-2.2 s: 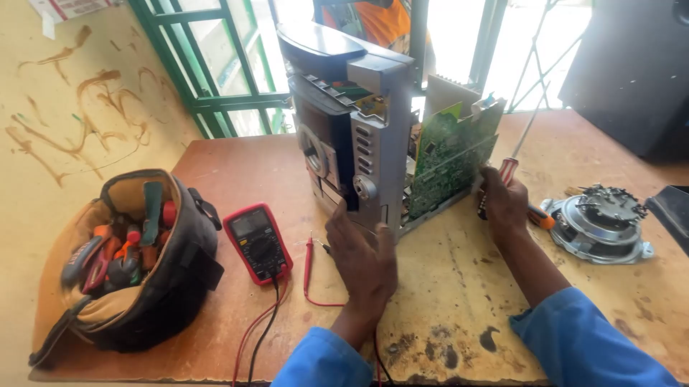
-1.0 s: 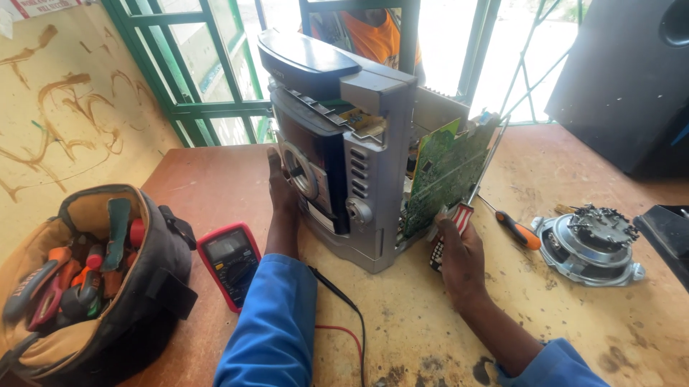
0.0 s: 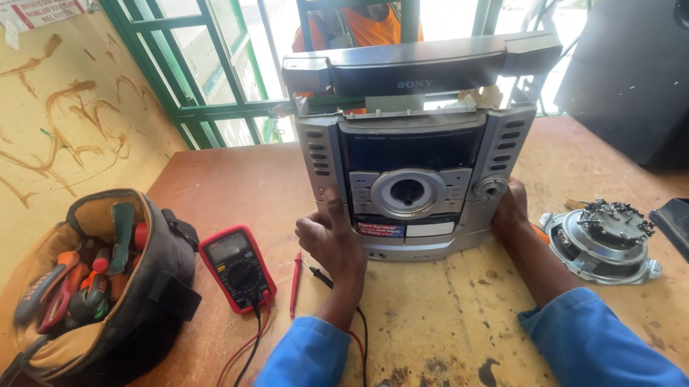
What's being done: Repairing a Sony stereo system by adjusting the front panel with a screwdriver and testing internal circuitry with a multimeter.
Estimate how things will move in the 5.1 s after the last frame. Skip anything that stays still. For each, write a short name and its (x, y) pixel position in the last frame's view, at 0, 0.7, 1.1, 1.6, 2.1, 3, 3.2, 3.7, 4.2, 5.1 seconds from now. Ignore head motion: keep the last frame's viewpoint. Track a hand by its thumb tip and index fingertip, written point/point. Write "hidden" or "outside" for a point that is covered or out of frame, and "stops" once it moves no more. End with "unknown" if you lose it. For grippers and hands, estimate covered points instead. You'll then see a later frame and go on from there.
red and white screwdriver: (520, 182) (595, 151) (462, 189) (470, 202) (499, 188) (483, 194) (486, 192) (479, 194) (503, 202) (485, 196)
translucent plastic ring: hidden (527, 177) (410, 226) (402, 234) (406, 233) (391, 203) (392, 199) (390, 200) (425, 221) (396, 209)
left hand: (332, 190)/(327, 218) (350, 197)/(351, 196) (402, 224)/(406, 215) (400, 230)/(397, 227) (401, 231)/(398, 228) (389, 207)/(384, 204) (387, 205)/(382, 205) (379, 202)/(377, 218) (421, 241)/(416, 254) (382, 214)/(384, 220)
right hand: (495, 166)/(489, 176) (591, 162)/(572, 153) (453, 199)/(410, 231) (434, 206)/(448, 224) (457, 187)/(459, 208) (435, 197)/(448, 214) (434, 194)/(448, 211) (432, 197)/(453, 204) (456, 213)/(462, 203) (439, 201)/(449, 206)

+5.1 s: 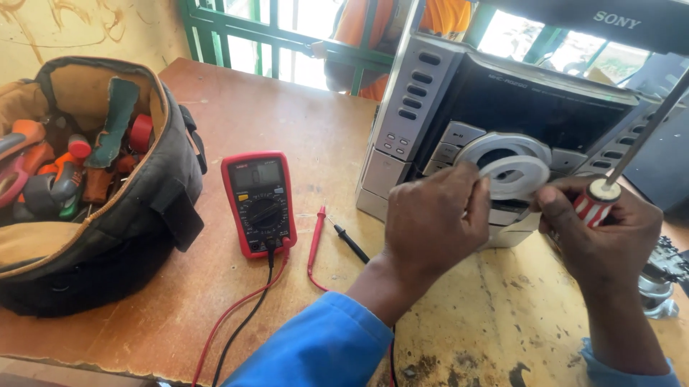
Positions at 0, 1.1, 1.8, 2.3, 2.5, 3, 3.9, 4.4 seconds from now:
red and white screwdriver: (604, 190) (565, 170) (578, 165) (577, 163) (578, 164) (576, 168) outside (608, 284)
translucent plastic ring: (512, 177) (500, 161) stops
left hand: (484, 181)/(475, 190) (480, 153)/(453, 162) (476, 163)/(450, 184) (477, 164)/(451, 185) (477, 165)/(450, 185) (477, 166)/(449, 186) (498, 172)/(465, 195) (562, 291)/(529, 297)
right hand: (538, 185)/(542, 194) (512, 173)/(543, 177) (521, 159)/(555, 180) (518, 158)/(553, 176) (520, 159)/(552, 175) (521, 162)/(550, 173) (639, 158)/(625, 195) (593, 300)/(588, 287)

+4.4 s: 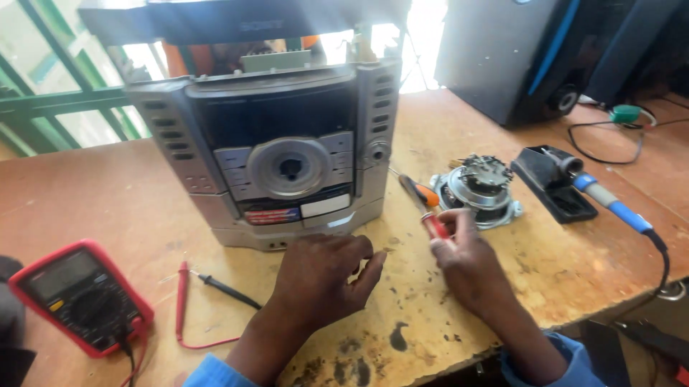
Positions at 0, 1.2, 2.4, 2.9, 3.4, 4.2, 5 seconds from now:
red and white screwdriver: (433, 224) (406, 246) stops
orange and black screwdriver: (412, 188) (477, 125) (529, 114) (524, 116) (474, 188) (305, 235) (319, 214)
left hand: (381, 254)/(355, 272) (463, 225)/(465, 215) (491, 187)/(495, 179) (502, 173)/(497, 169) (422, 180)/(423, 177) (283, 219)/(295, 207) (227, 188)/(209, 165)
right hand: (435, 240)/(435, 227) (484, 144)/(474, 134) (527, 130)/(518, 129) (533, 133)/(526, 121) (434, 180)/(440, 180) (287, 230)/(293, 209) (302, 193)/(318, 190)

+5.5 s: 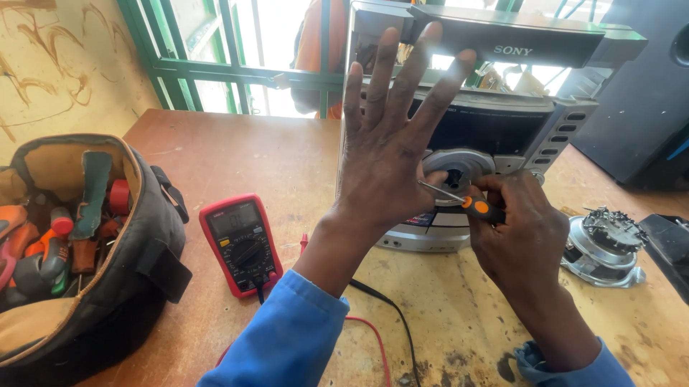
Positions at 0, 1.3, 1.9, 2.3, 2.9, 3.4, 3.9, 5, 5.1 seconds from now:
orange and black screwdriver: (472, 204) (471, 191) (493, 184) (526, 215) (504, 232) (499, 228) stops
left hand: (435, 175)/(466, 60) (431, 172)/(442, 92) (435, 173)/(442, 93) stops
right hand: (469, 191)/(479, 188) (477, 185)/(481, 180) (468, 178)/(496, 182) (531, 239)/(556, 233) (501, 247)/(528, 253) (499, 244)/(524, 245) (505, 240)/(531, 241) stops

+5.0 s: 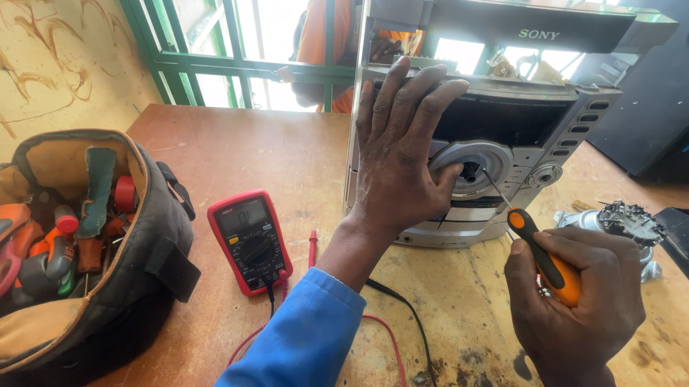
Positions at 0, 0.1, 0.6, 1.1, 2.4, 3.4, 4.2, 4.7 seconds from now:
translucent plastic ring: (474, 169) (474, 169) (473, 169) (475, 170) (474, 171) (487, 170) stops
orange and black screwdriver: (520, 221) (520, 220) (523, 215) (522, 220) (523, 219) (536, 225) (525, 225) (527, 229)
left hand: (452, 171)/(461, 87) (451, 171)/(459, 86) (453, 171)/(458, 87) (453, 171)/(462, 89) (451, 172)/(460, 90) (472, 173)/(479, 178) (477, 182)/(475, 163) (475, 182)/(481, 160)
right hand: (518, 236)/(549, 240) (521, 234)/(551, 237) (541, 244)/(590, 245) (546, 233)/(578, 232) (536, 253)/(601, 250) (543, 243)/(597, 266) (542, 246)/(578, 254) (551, 249)/(574, 262)

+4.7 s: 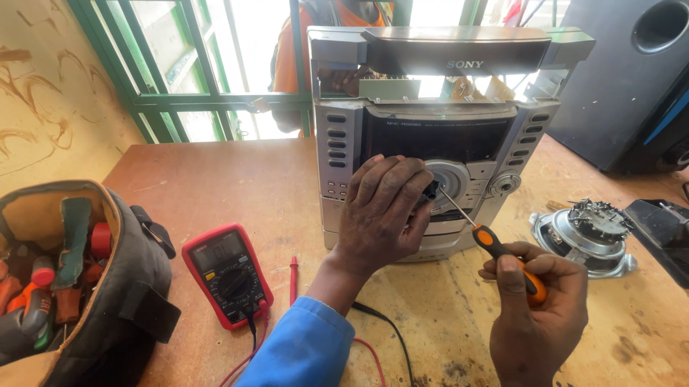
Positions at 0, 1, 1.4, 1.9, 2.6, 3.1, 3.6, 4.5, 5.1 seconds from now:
translucent plastic ring: (441, 185) (442, 185) (441, 186) (442, 186) (441, 203) (446, 197) (447, 195) (528, 171) (502, 169)
orange and black screwdriver: (484, 238) (469, 232) (466, 237) (455, 234) (464, 250) (466, 282) (501, 212) (586, 177) (547, 177)
left hand: (429, 197)/(430, 177) (421, 192)/(432, 168) (416, 190)/(431, 168) (417, 194)/(436, 167) (422, 186)/(430, 181) (427, 186)/(431, 184) (430, 184)/(430, 178) (449, 181)/(420, 205) (448, 194)/(428, 216)
right hand: (507, 256)/(531, 266) (495, 255)/(499, 264) (496, 264)/(490, 269) (478, 257)/(478, 258) (488, 268)/(493, 282) (490, 301)/(502, 309) (461, 232)/(482, 211) (546, 173)/(542, 187) (514, 177)/(504, 167)

